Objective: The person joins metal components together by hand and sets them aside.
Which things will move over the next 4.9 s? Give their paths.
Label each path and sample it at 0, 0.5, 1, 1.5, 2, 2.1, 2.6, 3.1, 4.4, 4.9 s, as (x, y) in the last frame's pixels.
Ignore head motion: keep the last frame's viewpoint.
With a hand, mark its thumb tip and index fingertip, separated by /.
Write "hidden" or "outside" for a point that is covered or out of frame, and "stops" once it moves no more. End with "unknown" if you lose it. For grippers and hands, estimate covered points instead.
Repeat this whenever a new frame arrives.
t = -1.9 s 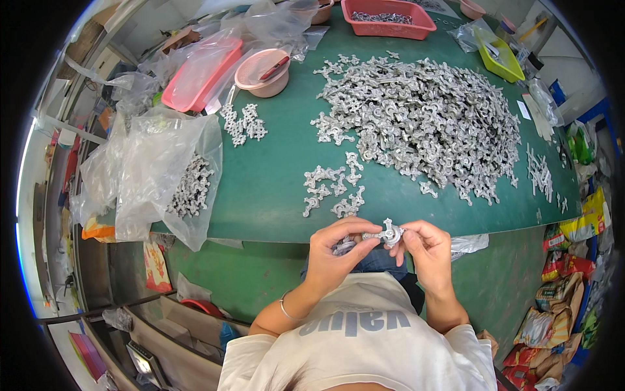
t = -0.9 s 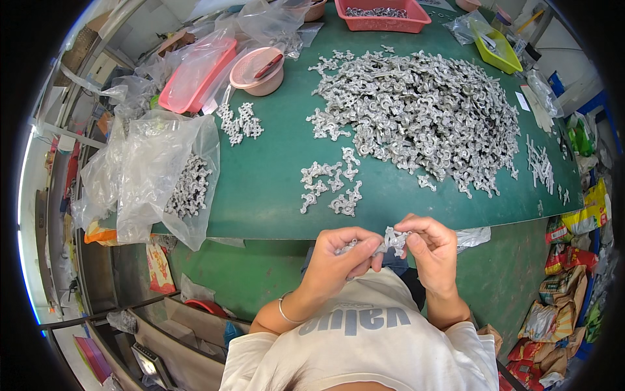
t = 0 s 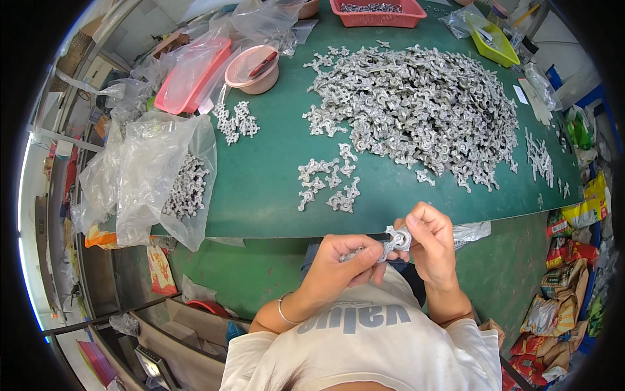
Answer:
gray metal bracket: (395, 241) (396, 243) (261, 181) (222, 192) hidden hidden hidden hidden hidden hidden
gray metal bracket: (349, 255) (348, 257) (269, 230) hidden hidden hidden (256, 219) (322, 229) hidden (376, 221)
gray metal bracket: (347, 159) (347, 159) (347, 159) (344, 164) (350, 176) (354, 175) (349, 195) (356, 226) hidden (411, 258)
left hand: (376, 245)/(388, 258) (376, 245)/(392, 260) (255, 193)/(266, 191) (205, 188)/(198, 187) (225, 195)/(223, 188) (222, 190)/(220, 187) (247, 182)/(248, 171) (348, 225)/(353, 210) (383, 227)/(385, 214) (362, 225)/(365, 206)
right hand: (410, 216)/(407, 232) (414, 214)/(412, 234) (383, 188)/(379, 187) (357, 172)/(359, 166) (367, 172)/(368, 172) (371, 171)/(372, 174) (370, 181)/(365, 195) (374, 206)/(366, 219) (381, 195)/(371, 196) (400, 214)/(387, 213)

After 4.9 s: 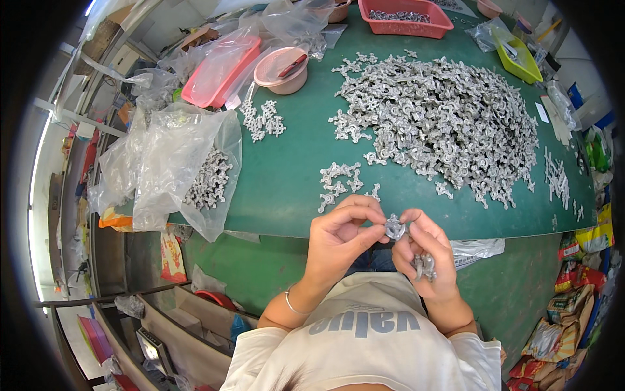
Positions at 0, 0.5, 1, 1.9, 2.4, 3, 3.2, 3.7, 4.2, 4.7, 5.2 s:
gray metal bracket: (394, 229) (397, 230) (412, 247) (423, 262) (427, 258) (422, 255) (421, 256) (417, 255) hidden hidden hidden
gray metal bracket: (425, 266) (431, 269) (438, 264) (444, 283) (456, 287) (456, 296) (455, 297) (452, 291) hidden hidden hidden
gray metal bracket: (373, 192) (373, 192) (373, 192) (373, 192) (373, 192) (373, 192) (373, 192) (373, 192) (373, 192) (371, 202) (378, 218)
left hand: (381, 231)/(386, 212) (382, 234)/(387, 216) (393, 245)/(406, 227) (408, 256)/(422, 242) (402, 258)/(415, 242) (402, 249)/(413, 237) (404, 249)/(416, 239) (396, 245)/(410, 236) (208, 185)/(206, 185) (354, 212)/(354, 195) (372, 224)/(374, 203)
right hand: (418, 223)/(406, 222) (431, 221)/(414, 222) (448, 231)/(434, 235) (435, 276)/(423, 268) (423, 270)/(434, 259) (422, 275)/(438, 263) (420, 278)/(437, 266) (418, 273)/(431, 258) (387, 198)/(385, 182) (387, 200)/(386, 194) (396, 212)/(391, 215)

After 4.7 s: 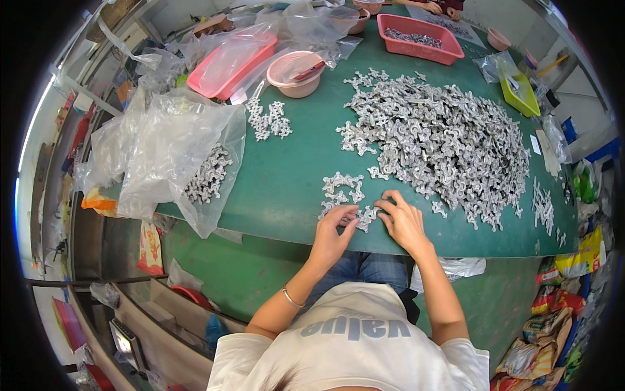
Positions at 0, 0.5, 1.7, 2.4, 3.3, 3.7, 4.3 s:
gray metal bracket: (370, 214) (381, 230) (409, 258) hidden hidden hidden hidden
gray metal bracket: (355, 192) (355, 192) (355, 192) (355, 192) (384, 229) (393, 245) (395, 248)
left hand: (353, 222)/(355, 206) (374, 235)/(378, 216) (390, 256)/(399, 245) (215, 174)/(202, 175) (373, 234)/(379, 210) (383, 255)/(389, 222) (385, 257)/(391, 225)
right hand: (385, 214)/(384, 208) (397, 226)/(392, 229) (417, 271)/(420, 260) (372, 202)/(369, 190) (394, 228)/(384, 231) (405, 240)/(396, 245) (409, 258)/(397, 265)

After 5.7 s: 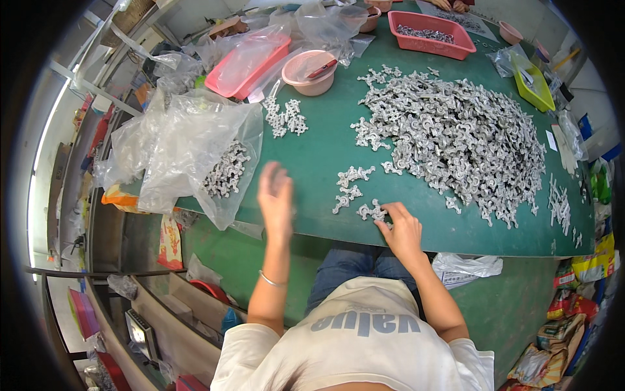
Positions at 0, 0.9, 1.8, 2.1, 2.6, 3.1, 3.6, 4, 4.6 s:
gray metal bracket: hidden (431, 254) (461, 273) (477, 279) (479, 280) (478, 281) (475, 278) hidden hidden
gray metal bracket: (377, 211) (395, 241) (434, 261) (456, 267) (459, 270) (456, 270) (447, 271) (448, 261) (455, 263)
left hand: (290, 180)/(276, 164) (378, 244)/(383, 228) (410, 281)/(419, 260) (429, 287)/(438, 266) unknown
right hand: (380, 224)/(385, 208) (401, 254)/(407, 234) (440, 273)/(437, 246) (459, 278)/(456, 250) (465, 282)/(460, 254) (461, 284)/(459, 254) (457, 276)/(452, 256) (462, 261)/(449, 257) (462, 263)/(449, 249)

